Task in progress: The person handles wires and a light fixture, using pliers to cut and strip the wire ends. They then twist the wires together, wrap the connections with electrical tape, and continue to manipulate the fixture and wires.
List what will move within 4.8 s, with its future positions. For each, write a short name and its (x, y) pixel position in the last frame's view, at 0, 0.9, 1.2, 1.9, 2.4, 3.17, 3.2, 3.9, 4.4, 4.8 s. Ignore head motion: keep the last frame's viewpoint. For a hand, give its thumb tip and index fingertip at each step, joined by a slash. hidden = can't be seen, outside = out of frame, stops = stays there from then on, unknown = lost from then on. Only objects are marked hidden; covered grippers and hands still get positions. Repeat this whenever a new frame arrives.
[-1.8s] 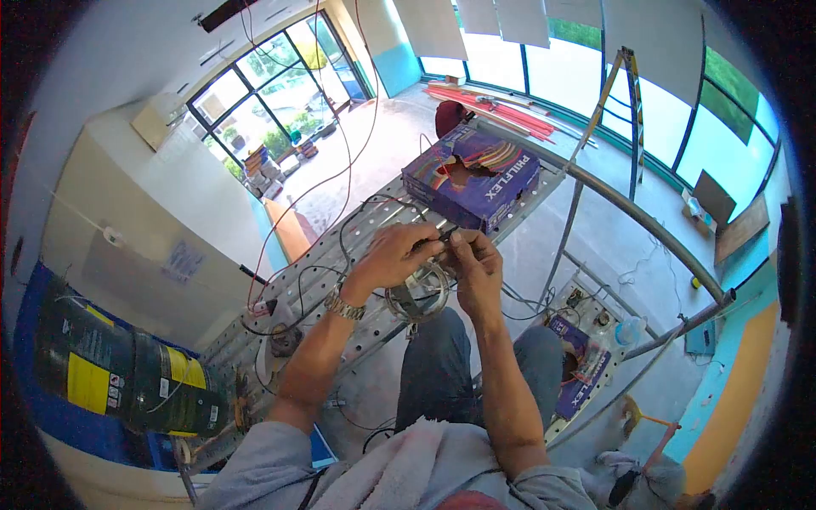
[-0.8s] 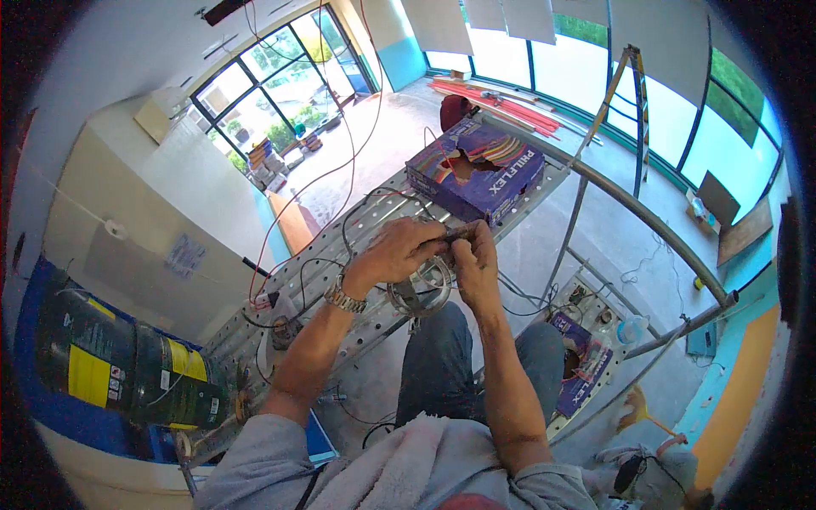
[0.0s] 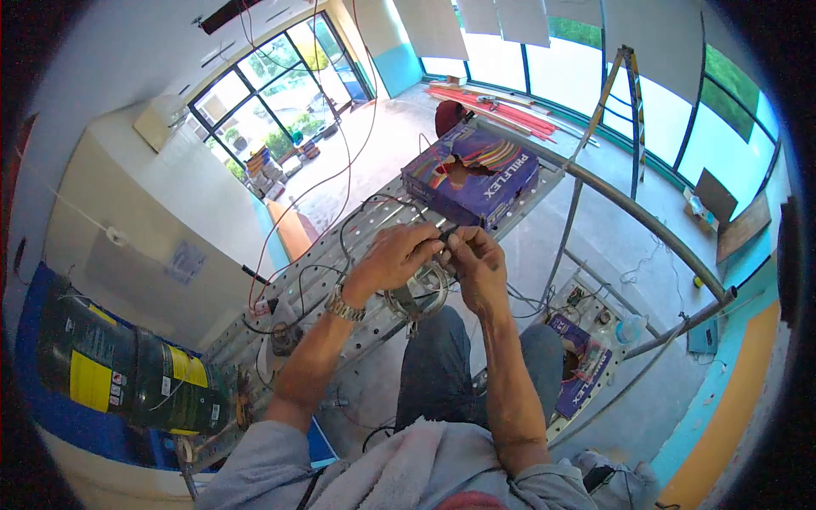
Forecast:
right hand: (454, 238)/(453, 239) (449, 245)/(455, 242) (450, 242)/(449, 239) (450, 246)/(452, 243) (450, 243)/(454, 243) (445, 239)/(447, 239) (445, 239)/(447, 239) (442, 235)/(447, 225) (442, 235)/(439, 228) (448, 237)/(449, 229)

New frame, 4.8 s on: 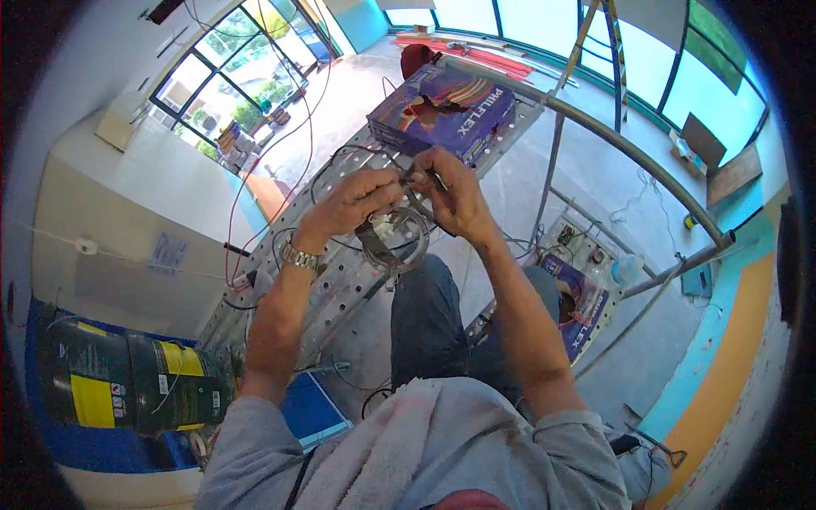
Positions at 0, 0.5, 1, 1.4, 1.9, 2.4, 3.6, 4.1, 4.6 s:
round metal light fixture: (395, 238) (395, 241) (399, 240) (401, 238) (405, 241) (395, 244) (385, 247) (388, 243) (384, 253)
black electrical wires: (405, 177) (419, 187) (413, 178) (407, 180) (408, 175) (405, 174) (405, 178) (412, 183) (411, 184)
left hand: (395, 189)/(392, 196) (411, 203)/(401, 200) (408, 190)/(395, 194) (398, 191)/(390, 206) (406, 188)/(399, 197) (404, 188)/(396, 196) (408, 192)/(395, 193) (412, 199)/(404, 196) (413, 200)/(401, 191)
right hand: (419, 178)/(418, 169) (442, 190)/(434, 173) (431, 194)/(434, 177) (569, 143)/(572, 145) (514, 192)/(506, 186) (492, 225)/(488, 228) (481, 259)/(479, 251) (437, 199)/(438, 192) (421, 175)/(419, 186)

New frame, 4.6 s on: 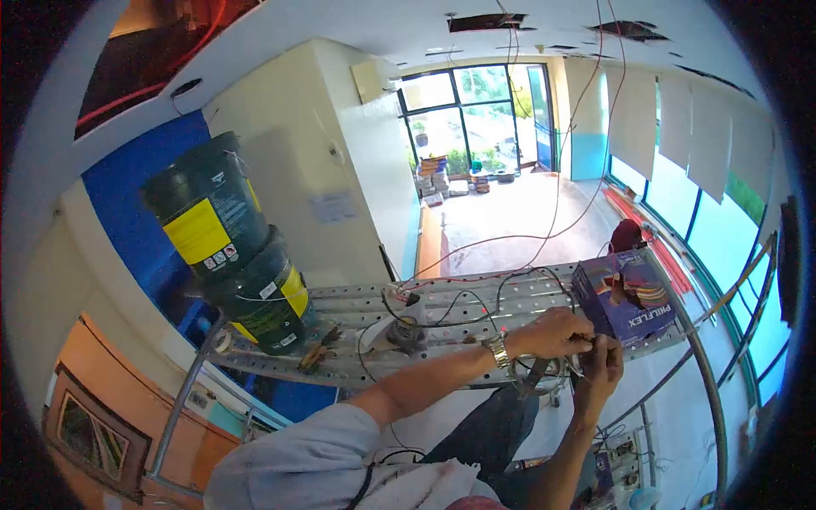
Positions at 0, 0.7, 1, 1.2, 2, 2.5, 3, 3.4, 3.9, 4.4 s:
round metal light fixture: (541, 370) (540, 372) (540, 371) (538, 371) (545, 366) (558, 367) (561, 371) stops
right hand: (605, 340)/(596, 345) (605, 345)/(601, 347) (602, 346)/(600, 348) (604, 347)/(600, 350) (601, 341)/(599, 336) (600, 340)/(597, 338) (598, 337)/(600, 338) (604, 335)/(608, 331) (610, 339)/(598, 341) (593, 351)/(601, 347)

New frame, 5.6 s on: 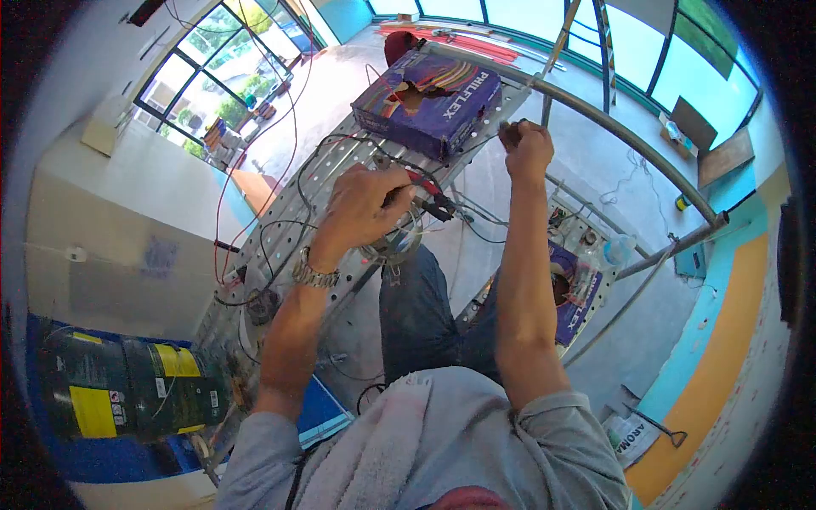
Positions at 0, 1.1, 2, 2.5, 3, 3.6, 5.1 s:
black electrical wires: (398, 176) (383, 153) (380, 153) (381, 156) (383, 155) (386, 163) (389, 174)
left hand: (411, 193)/(398, 193) (379, 161)/(382, 171) (374, 162)/(374, 176) (373, 158)/(371, 175) (389, 169)/(380, 155) (386, 181)/(379, 175) (387, 190)/(377, 184)
right hand: (526, 123)/(523, 121) (562, 148)/(561, 145) (396, 157)/(386, 151) (387, 163)/(392, 163) (392, 162)/(394, 159) (397, 160)/(401, 162) (406, 175)/(400, 164)

